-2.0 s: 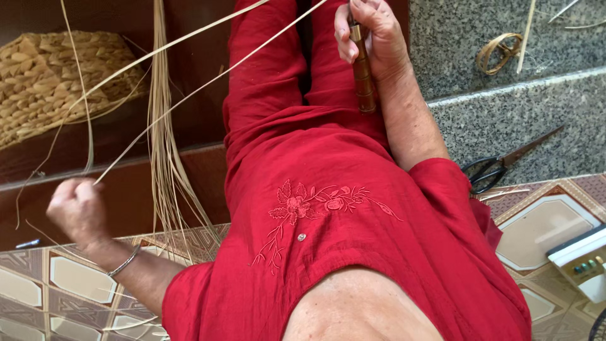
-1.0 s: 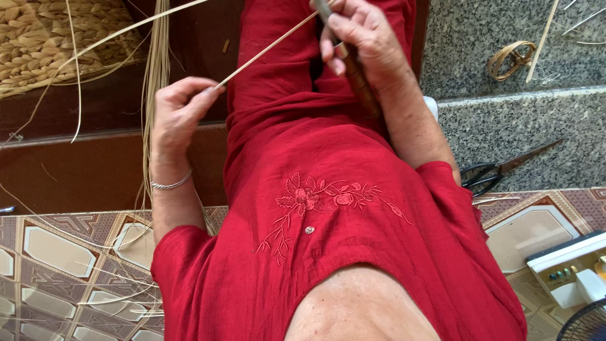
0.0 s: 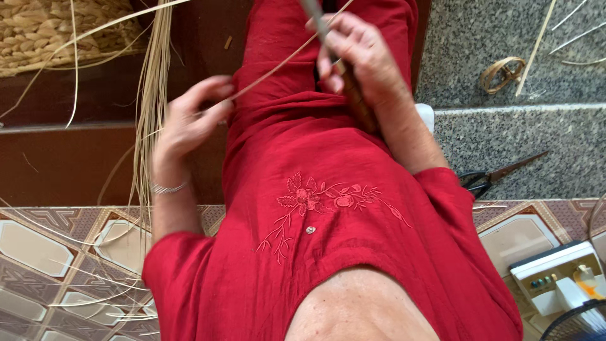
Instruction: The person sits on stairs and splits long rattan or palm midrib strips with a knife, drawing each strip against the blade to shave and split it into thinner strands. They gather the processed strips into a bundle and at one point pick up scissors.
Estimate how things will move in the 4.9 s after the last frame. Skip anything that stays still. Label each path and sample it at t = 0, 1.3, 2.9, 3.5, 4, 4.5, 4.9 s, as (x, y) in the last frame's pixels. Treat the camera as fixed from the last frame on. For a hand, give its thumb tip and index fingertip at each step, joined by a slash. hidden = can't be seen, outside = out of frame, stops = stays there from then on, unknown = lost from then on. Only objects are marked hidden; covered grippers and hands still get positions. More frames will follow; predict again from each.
wooden-handled knife: (338, 62) (350, 45) (366, 29) outside outside (291, 2) (311, 12)
long rattan strip: (279, 64) (189, 65) hidden hidden hidden hidden hidden
long rattan strip: (76, 57) (76, 57) (39, 83) (64, 81) (139, 117) (137, 146) (236, 8)
left hand: (225, 107)/(223, 82) (182, 95)/(182, 96) outside (110, 153)/(112, 148) (110, 221)/(114, 221) (117, 251)/(118, 246) (194, 65)/(194, 50)
right hand: (333, 37)/(317, 28) (359, 5)/outside (367, 2)/outside outside outside unknown

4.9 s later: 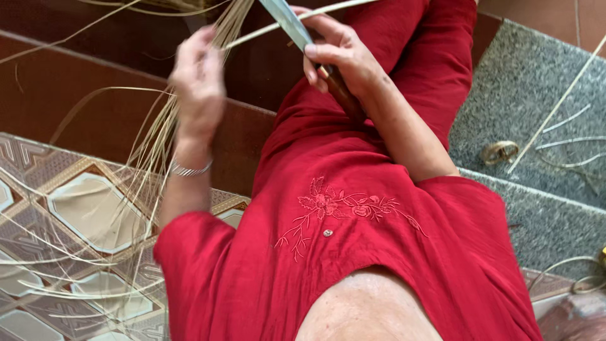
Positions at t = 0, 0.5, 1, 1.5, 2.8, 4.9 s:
wooden-handled knife: (313, 52) (341, 86) (356, 98) (333, 95) (335, 90) (344, 92)
long rattan strip: (260, 33) (306, 63) (270, 79) (228, 86) (241, 79) hidden
left hand: (206, 55)/(210, 43) (270, 67)/(271, 70) (188, 93)/(190, 93) (111, 97)/(120, 96) (175, 105)/(183, 109) unknown
right hand: (309, 49)/(290, 11) (346, 63)/(337, 43) (359, 70)/(351, 65) (334, 68)/(333, 71) (342, 58)/(340, 73) (342, 73)/(344, 54)

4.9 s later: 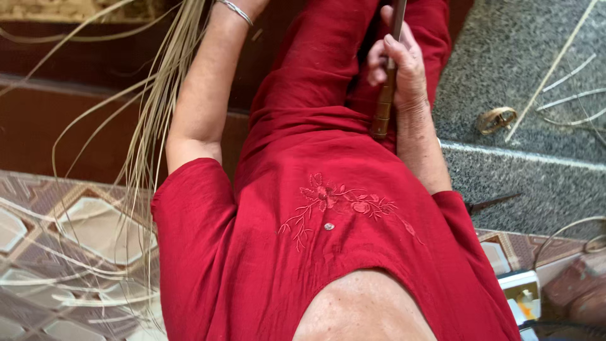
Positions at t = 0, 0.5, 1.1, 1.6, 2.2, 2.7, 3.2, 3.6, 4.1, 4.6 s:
wooden-handled knife: (391, 62) (413, 58) (408, 77) (390, 81) (424, 92) (389, 80) (403, 98) (365, 105) (352, 104) (346, 108)
long rattan strip: (66, 40) (201, 6) (279, 51) (283, 82) (312, 75) (360, 71) (249, 91) (224, 76) (218, 81) (218, 105)
right hand: (391, 39)/(388, 15) (448, 23)/(419, 16) (409, 48)/(405, 15) (392, 66)/(395, 47) (440, 58)/(425, 82) (393, 61)/(398, 49) (425, 64)/(410, 81) (380, 105)/(380, 60) (366, 97)/(359, 61) (363, 103)/(335, 81)

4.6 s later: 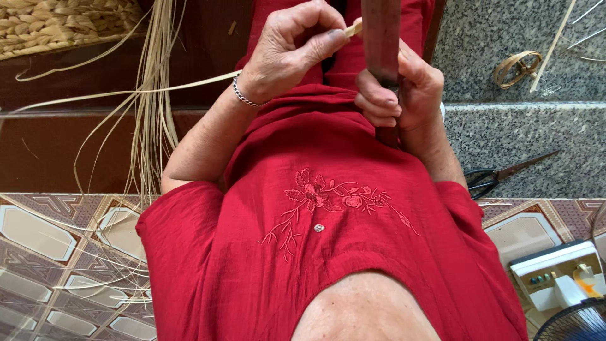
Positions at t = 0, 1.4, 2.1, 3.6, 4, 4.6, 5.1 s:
wooden-handled knife: (383, 62) (388, 61) (399, 53) (419, 48) (430, 50) (424, 49) (448, 39)
long rattan strip: (213, 80) (218, 100) (223, 75) (242, 56) (244, 52) (255, 48) (262, 40)
left hand: (342, 34)/(342, 36) (356, 44)/(347, 52) (374, 33)/(362, 37) (392, 25)/(377, 26) (384, 25)/(368, 28) (395, 25)/(375, 29) (385, 23)/(378, 25)
right hand: (407, 47)/(364, 29) (416, 66)/(371, 37) (430, 51)/(384, 26) (453, 41)/(404, 22) (467, 29)/(396, 21) (459, 32)/(405, 28) (490, 25)/(415, 11)

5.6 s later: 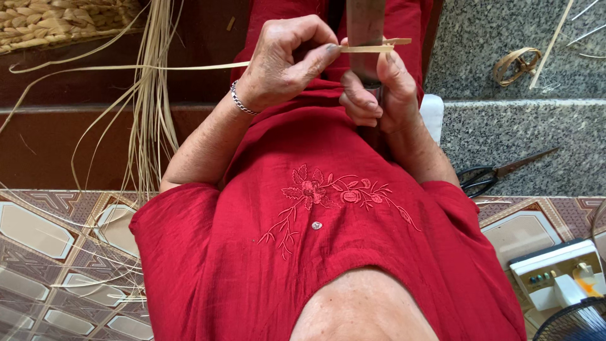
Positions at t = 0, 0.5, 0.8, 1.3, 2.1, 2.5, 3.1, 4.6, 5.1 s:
wooden-handled knife: (365, 64) (362, 64) (366, 55) (339, 314) (420, 288) (523, 156) (491, 193) (437, 75) (458, 69)
long rattan strip: (223, 66) (220, 64) (222, 66) (211, 101) (206, 131) (320, 208) (331, 168) (308, 71) (305, 52)
left hand: (335, 47)/(329, 50) (336, 47)/(323, 50) (339, 53)/(327, 54) (324, 245)/(323, 243) (363, 265)/(316, 219) (320, 209)/(272, 199) (325, 169)/(302, 165) (305, 75)/(267, 76) (303, 51)/(280, 52)
right hand: (391, 54)/(349, 49) (389, 52)/(340, 47) (393, 63)/(350, 58) (414, 300)/(346, 285) (482, 270)/(394, 242) (534, 206)/(426, 177) (514, 202)/(423, 149) (483, 37)/(436, 49) (465, 39)/(414, 41)

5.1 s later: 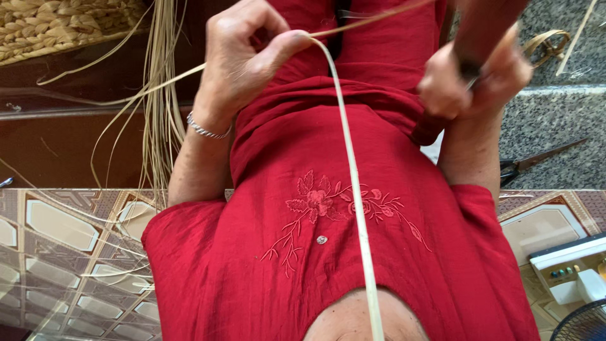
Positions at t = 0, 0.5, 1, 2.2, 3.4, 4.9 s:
wooden-handled knife: (475, 47) (364, 61) (373, 49) outside outside (488, 68)
long rattan strip: (308, 37) (335, 41) (324, 30) outside (197, 6) (308, 109)
left hand: (306, 36)/(281, 39) (332, 34)/(302, 39) (308, 33)/(304, 31) outside outside (291, 103)/(272, 100)
right hand: (484, 13)/(426, 19) (383, 43)/(342, 38) (391, 36)/(349, 30) outside outside (493, 121)/(423, 93)

